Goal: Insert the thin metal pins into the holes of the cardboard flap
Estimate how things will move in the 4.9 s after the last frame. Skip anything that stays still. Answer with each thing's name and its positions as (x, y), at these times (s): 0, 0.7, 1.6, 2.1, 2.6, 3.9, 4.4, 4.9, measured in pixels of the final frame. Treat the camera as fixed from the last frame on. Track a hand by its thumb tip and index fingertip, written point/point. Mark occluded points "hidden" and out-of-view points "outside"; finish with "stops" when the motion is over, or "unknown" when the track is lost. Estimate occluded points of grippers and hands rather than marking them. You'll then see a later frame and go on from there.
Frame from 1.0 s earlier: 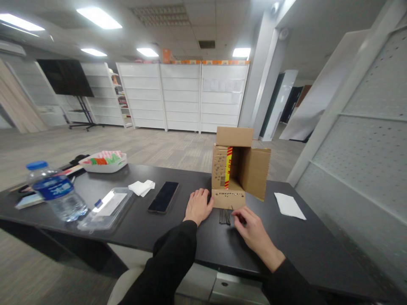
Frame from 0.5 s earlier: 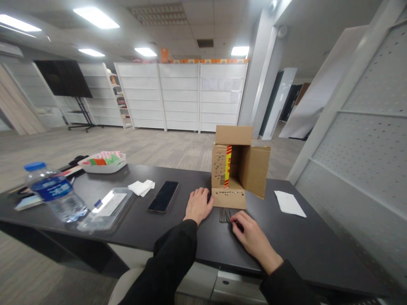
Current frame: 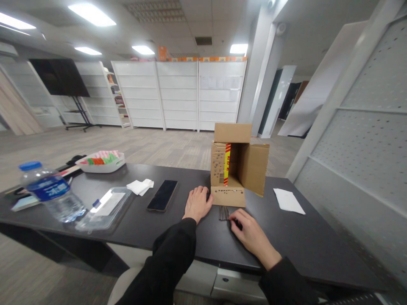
right hand: (234, 222)/(230, 223) (236, 223)/(230, 219) (232, 221)/(225, 219) (232, 222)/(225, 219) (232, 222)/(225, 220) (231, 223)/(224, 220) stops

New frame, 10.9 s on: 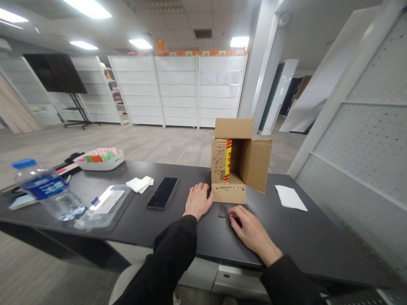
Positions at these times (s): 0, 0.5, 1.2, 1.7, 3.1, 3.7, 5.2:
right hand: (233, 218)/(229, 218) (233, 217)/(230, 217) (233, 217)/(230, 217) (233, 217)/(230, 216) (236, 200)/(233, 195) (236, 195)/(234, 186) (236, 187)/(236, 187)

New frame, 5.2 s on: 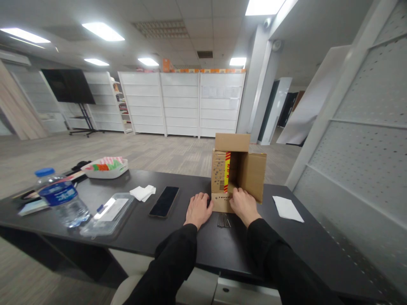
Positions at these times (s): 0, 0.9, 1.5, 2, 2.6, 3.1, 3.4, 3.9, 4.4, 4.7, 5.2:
thin dark metal pin: (232, 196) (229, 192) (232, 192) (237, 207) (231, 222) (231, 221) (230, 222) hidden hidden hidden hidden
right hand: (235, 197)/(235, 197) (233, 198)/(232, 197) (236, 193)/(235, 190) (239, 209)/(237, 209) (235, 224)/(232, 225) (235, 226)/(232, 228) (233, 226)/(228, 222) (231, 226)/(227, 223) stops

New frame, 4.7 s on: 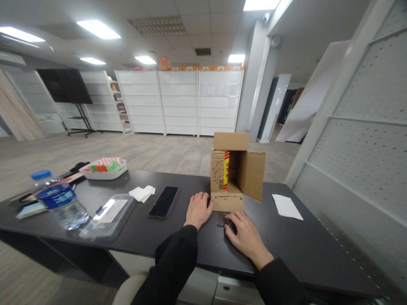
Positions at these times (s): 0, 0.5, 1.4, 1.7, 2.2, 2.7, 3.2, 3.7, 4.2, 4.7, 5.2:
left hand: (211, 201)/(209, 201) (211, 201)/(209, 201) (210, 203)/(211, 201) (210, 203)/(210, 201) (210, 202)/(211, 202) (209, 203)/(211, 203) (209, 203)/(210, 203) (207, 204)/(209, 204) (206, 208)/(211, 208) stops
right hand: (229, 225)/(226, 221) (227, 225)/(225, 220) (226, 227)/(223, 216) (225, 226)/(223, 215) (224, 227)/(222, 216) (225, 226)/(221, 216) (223, 227)/(219, 214) (222, 227)/(219, 214) (219, 226)/(218, 214) stops

